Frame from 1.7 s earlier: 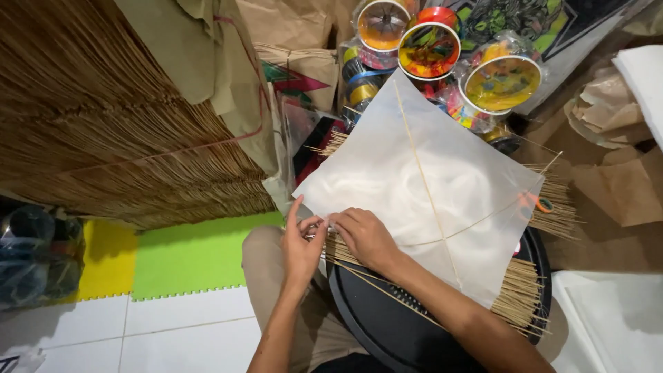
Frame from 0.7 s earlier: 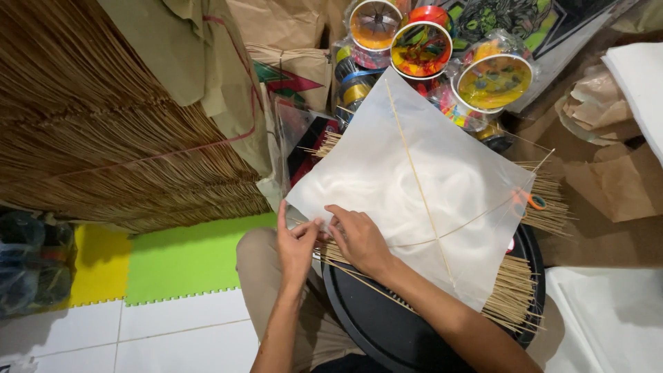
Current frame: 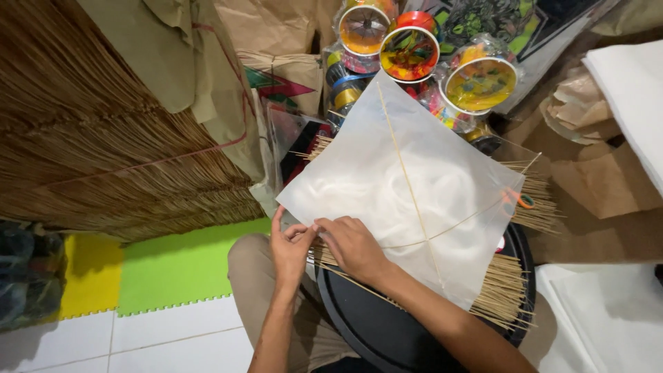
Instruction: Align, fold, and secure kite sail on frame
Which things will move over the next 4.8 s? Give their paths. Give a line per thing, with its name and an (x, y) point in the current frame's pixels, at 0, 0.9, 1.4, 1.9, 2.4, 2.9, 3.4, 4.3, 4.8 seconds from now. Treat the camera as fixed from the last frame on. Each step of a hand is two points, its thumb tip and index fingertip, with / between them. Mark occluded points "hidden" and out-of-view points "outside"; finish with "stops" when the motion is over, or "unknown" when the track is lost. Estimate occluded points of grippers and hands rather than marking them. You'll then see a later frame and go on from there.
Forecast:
white kite sail with bamboo frame: (407, 190) (391, 195) (391, 195) (389, 195) (388, 193) (393, 196) stops
left hand: (316, 228)/(281, 206) (299, 225)/(269, 210) (299, 229)/(271, 212) (299, 227)/(282, 216) (298, 226)/(295, 222) (296, 219)/(296, 217) (295, 214)/(295, 213) (293, 212)/(295, 213) (290, 211)/(295, 214)
right hand: (324, 236)/(316, 222) (494, 253)/(494, 243) (509, 248)/(504, 238) (503, 249)/(488, 241) (522, 245)/(510, 231) (365, 251)/(360, 232) (345, 252)/(336, 231) (304, 238)/(297, 217) (300, 237)/(294, 215)

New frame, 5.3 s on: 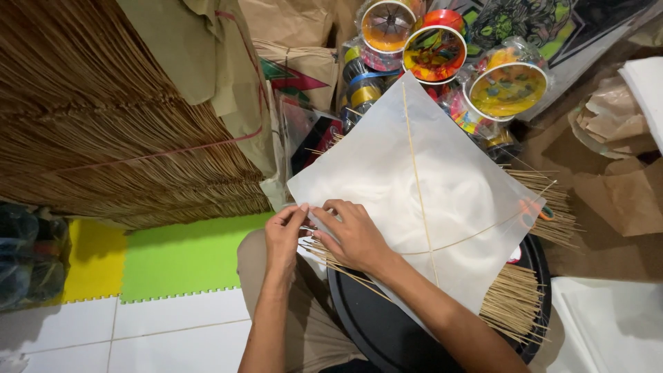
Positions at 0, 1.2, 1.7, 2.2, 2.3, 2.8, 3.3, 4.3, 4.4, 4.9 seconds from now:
left hand: (308, 205)/(311, 209) (309, 207)/(312, 210) (306, 206)/(312, 208) (308, 205)/(312, 209) (309, 205)/(312, 210) (311, 207)/(312, 209) (311, 208)/(313, 211) (312, 209)/(313, 211) (311, 208)/(312, 211) (298, 206)/(297, 208)
right hand: (316, 232)/(311, 209) (319, 236)/(314, 216) (321, 232)/(315, 210) (325, 227)/(315, 217) (326, 226)/(315, 216) (321, 225)/(315, 216) (320, 234)/(317, 217) (323, 237)/(320, 222) (328, 238)/(325, 226) (518, 237)/(516, 227)

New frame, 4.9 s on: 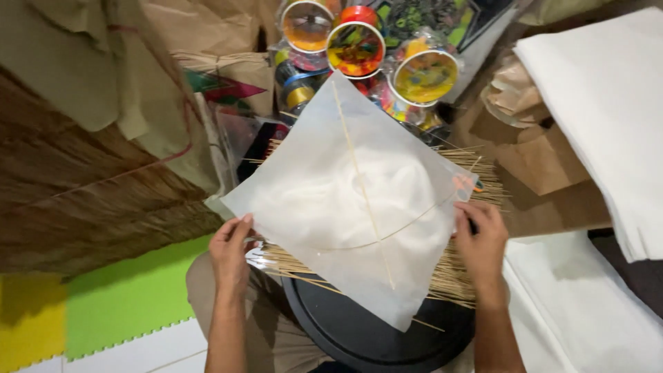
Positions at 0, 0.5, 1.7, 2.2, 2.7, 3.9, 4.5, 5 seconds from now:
left hand: (249, 218)/(250, 220) (252, 218)/(251, 217) (263, 217)/(259, 212) (263, 215)/(259, 211) (263, 216)/(257, 210) (263, 216)/(243, 203) stops
right hand: (460, 213)/(456, 204) (469, 241)/(456, 231) (289, 236)/(279, 225) (279, 231)/(268, 222) (279, 231)/(267, 222) (285, 243)/(280, 235) (278, 241)/(270, 225) (280, 245)/(276, 230)

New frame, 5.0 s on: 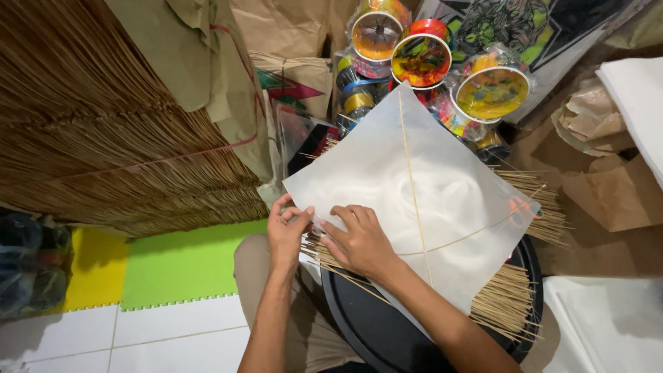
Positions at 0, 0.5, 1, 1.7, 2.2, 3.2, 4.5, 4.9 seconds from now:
left hand: (310, 209)/(292, 196) (312, 210)/(282, 192) (309, 211)/(276, 192) (309, 212)/(276, 192) (309, 214)/(278, 194) (303, 213)/(272, 194) (310, 208)/(281, 191) (309, 208)/(283, 191)
right hand: (324, 239)/(322, 225) (327, 240)/(324, 225) (325, 240)/(325, 228) (322, 238)/(319, 222) (326, 243)/(326, 231) (543, 264)/(531, 254) (361, 244)/(346, 230) (333, 231)/(321, 219)

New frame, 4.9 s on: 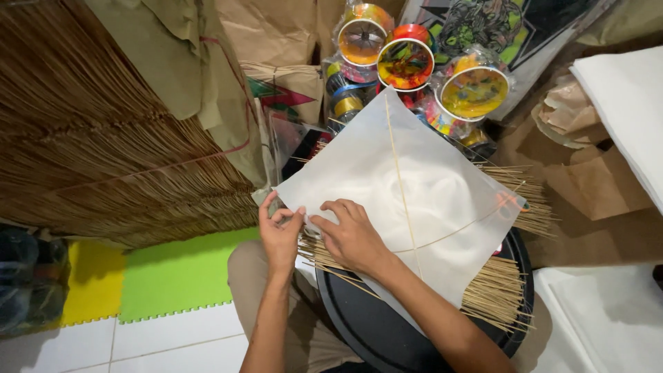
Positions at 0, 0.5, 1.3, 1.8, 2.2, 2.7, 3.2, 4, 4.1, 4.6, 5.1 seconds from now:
right hand: (324, 232)/(312, 220) (328, 235)/(316, 225) (335, 237)/(312, 224) (333, 237)/(309, 223) (333, 232)/(309, 221) (329, 234)/(308, 222) (328, 232)/(310, 222) (335, 242)/(314, 229) (337, 240)/(313, 227) (337, 241)/(315, 230) (323, 232)/(303, 208)

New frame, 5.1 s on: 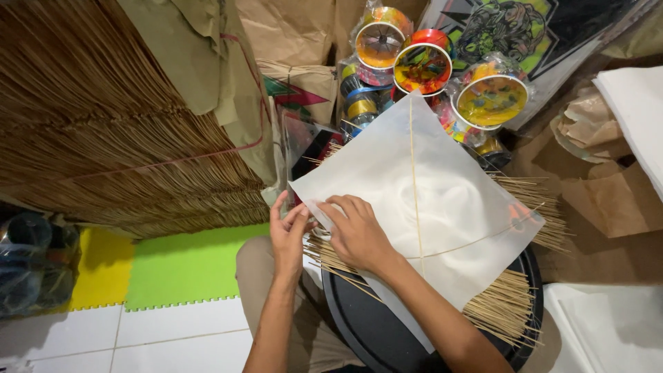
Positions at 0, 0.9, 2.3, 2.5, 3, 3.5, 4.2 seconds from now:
left hand: (305, 211)/(284, 194) (301, 212)/(285, 195) (299, 211)/(286, 191) (296, 210)/(285, 192) (298, 213)/(286, 193) (312, 223)/(293, 194) (296, 219)/(289, 195)
right hand: (335, 230)/(318, 205) (333, 219)/(313, 203) (330, 217)/(312, 206) (328, 215)/(314, 203) (321, 214)/(313, 203) (319, 215)/(312, 206) (317, 203)/(312, 198)

